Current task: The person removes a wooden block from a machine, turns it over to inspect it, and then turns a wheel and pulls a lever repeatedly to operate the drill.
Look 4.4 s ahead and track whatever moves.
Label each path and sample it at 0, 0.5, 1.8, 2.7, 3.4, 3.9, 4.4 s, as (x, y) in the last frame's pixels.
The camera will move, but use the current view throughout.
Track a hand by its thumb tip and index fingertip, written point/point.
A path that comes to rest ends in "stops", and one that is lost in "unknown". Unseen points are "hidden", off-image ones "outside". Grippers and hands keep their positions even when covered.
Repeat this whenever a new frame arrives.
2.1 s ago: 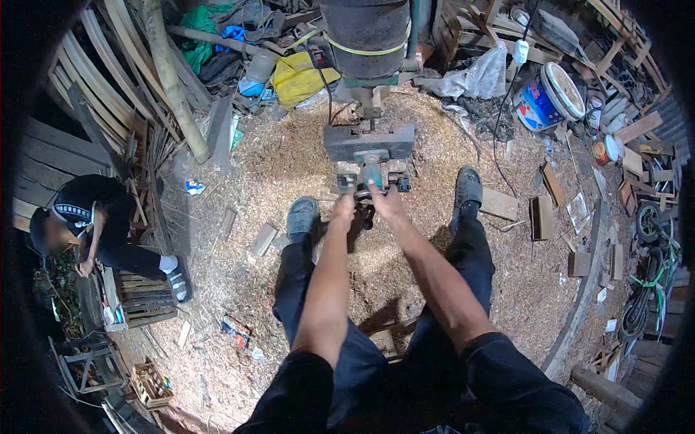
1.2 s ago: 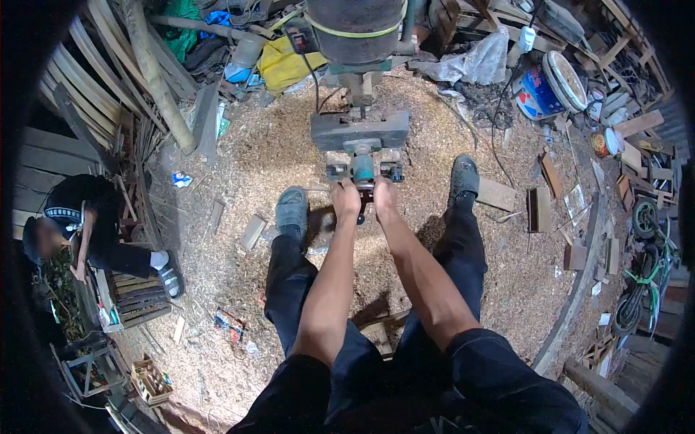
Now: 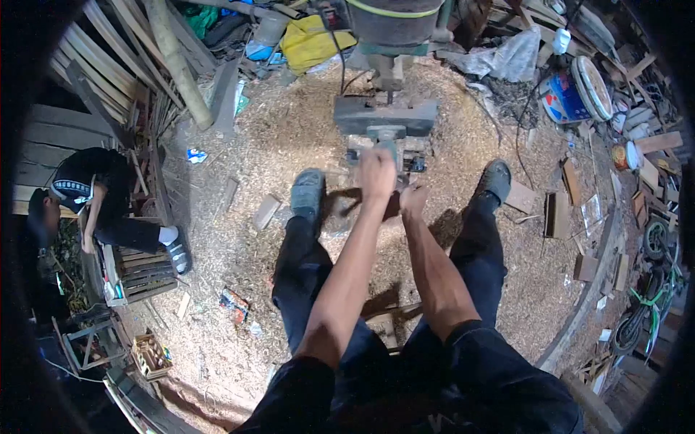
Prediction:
grey slotted wooden block: (386, 115) (386, 115) (385, 116) (501, 123) (518, 140) (482, 200) (500, 228)
left hand: (382, 147)/(381, 153) (358, 168)/(374, 178) (328, 112)/(323, 119) (459, 133)/(448, 122) (393, 157)/(383, 102) (247, 145)/(365, 81) (268, 201)/(387, 120)
right hand: (410, 177)/(408, 177) (420, 197)/(425, 204) (432, 119)/(443, 124) (530, 122)/(536, 119) (604, 187)/(600, 153) (571, 222)/(585, 164) (578, 270)/(594, 186)

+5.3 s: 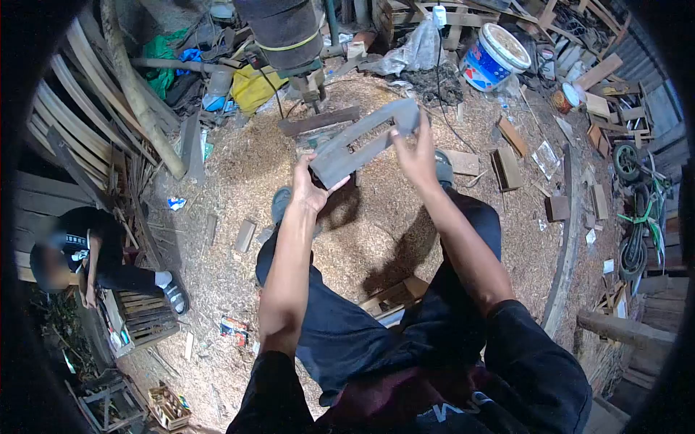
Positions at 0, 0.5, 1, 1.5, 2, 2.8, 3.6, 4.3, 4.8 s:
grey slotted wooden block: (365, 142) (365, 132) (362, 135) (351, 135) (346, 137) (358, 137) (373, 132) (354, 128) (376, 155)
left hand: (313, 153)/(325, 150) (320, 153)/(334, 148) (318, 152)/(329, 148) (314, 150)/(319, 145) (313, 151)/(308, 144) (307, 157)/(321, 153) (294, 138)/(323, 139) (283, 137)/(303, 137) (335, 150)/(323, 141)
right hand: (393, 134)/(421, 110) (360, 153)/(374, 133) (359, 160)/(369, 143) (352, 164)/(364, 146) (354, 172)/(360, 145) (408, 113)/(422, 108) (423, 112)/(421, 108) (433, 108)/(410, 110) (407, 124)/(422, 100)

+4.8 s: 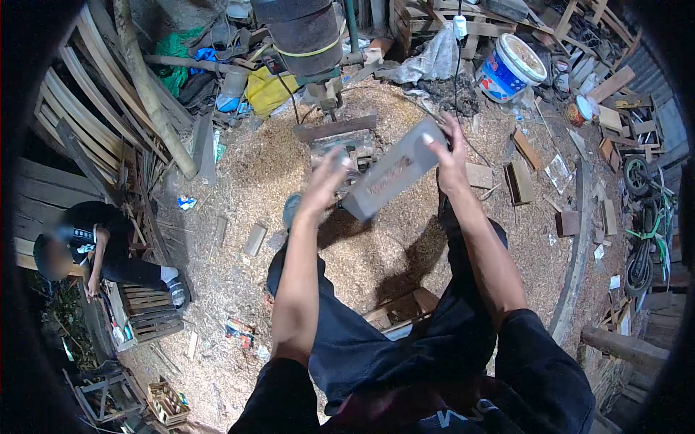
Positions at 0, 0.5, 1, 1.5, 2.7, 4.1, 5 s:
grey slotted wooden block: (395, 169) (383, 199) (335, 161) (344, 149) (347, 151) (335, 154) (369, 146)
left hand: (354, 163)/(341, 152) (395, 198)/(372, 156) (298, 153)/(318, 147) (276, 163)/(314, 146) (266, 168)/(301, 140) (286, 167)/(301, 145) (340, 182)/(308, 148)
right hand: (429, 140)/(443, 115) (397, 150)/(406, 123) (404, 149)/(406, 149) (406, 140)/(401, 127) (408, 188)/(423, 111) (401, 148)/(408, 148) (424, 132)/(430, 124)

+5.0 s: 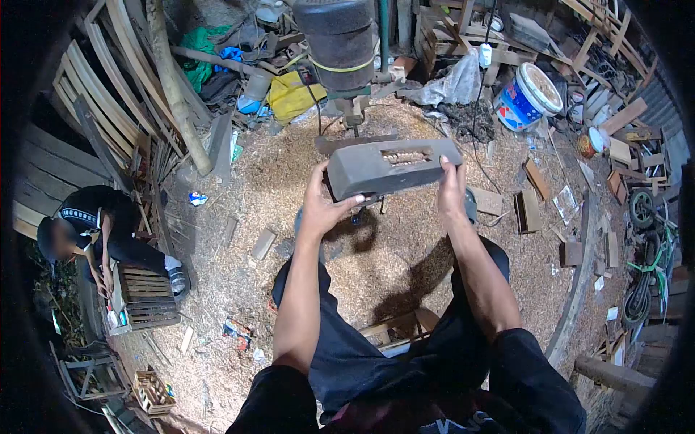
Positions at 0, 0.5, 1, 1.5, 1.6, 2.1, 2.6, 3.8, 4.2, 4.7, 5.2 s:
grey slotted wooden block: (393, 167) (397, 167) (398, 171) (394, 169) (390, 170) (386, 183) (400, 176) (395, 147) (362, 149) stops
left hand: (364, 199)/(336, 162) (361, 198)/(334, 165) (356, 196)/(332, 160) (347, 174)/(323, 156) (341, 173)/(333, 158) (318, 173)/(338, 191) (333, 169)/(349, 185) (367, 183)/(352, 173) (367, 182)/(351, 172) (371, 185)/(352, 174) (373, 186)/(358, 173)
right hand: (446, 159)/(451, 150) (441, 166)/(463, 141) (441, 193)/(475, 144) (443, 175)/(452, 150) (440, 184)/(452, 149) (438, 182)/(444, 168) (445, 163)/(442, 168) (425, 137)/(434, 147) (385, 140)/(398, 146) (385, 137)/(395, 147) (390, 139)/(401, 149)

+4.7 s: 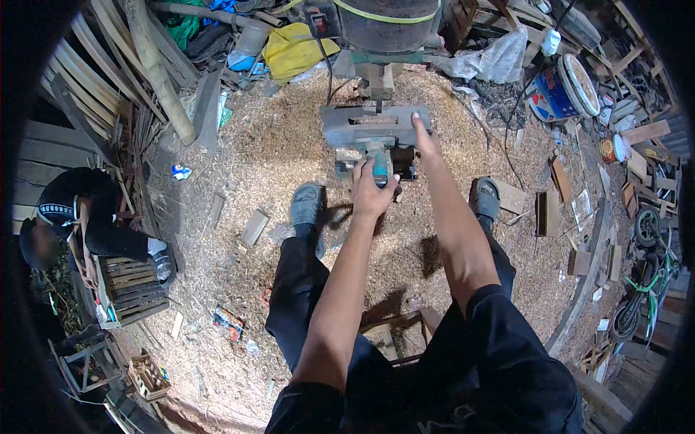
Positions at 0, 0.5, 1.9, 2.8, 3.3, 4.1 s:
left hand: (394, 180)/(369, 162) (397, 182)/(377, 161) (345, 169)/(360, 175) (351, 170)/(350, 175) (340, 163)/(344, 168) (370, 155)/(360, 158)
right hand: (415, 116)/(424, 128) (421, 119)/(429, 130) (419, 168)/(412, 150) (413, 160)/(399, 146) (416, 166)/(411, 155) (450, 123)/(440, 123)

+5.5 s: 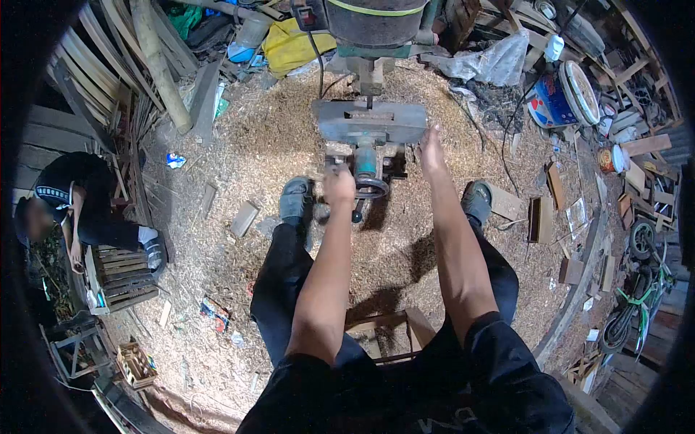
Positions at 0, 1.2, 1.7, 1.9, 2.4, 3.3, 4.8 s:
left hand: (345, 163)/(342, 161) (309, 121)/(301, 128) (329, 123)/(321, 122) (327, 121)/(322, 120) (326, 124)/(312, 126) (324, 181)/(318, 182) (359, 158)/(356, 171)
right hand: (437, 125)/(424, 128) (397, 116)/(407, 120) (418, 118)/(417, 122) (417, 117)/(420, 120) (422, 121)/(420, 122) (420, 147)/(417, 126) (396, 173)/(382, 178)

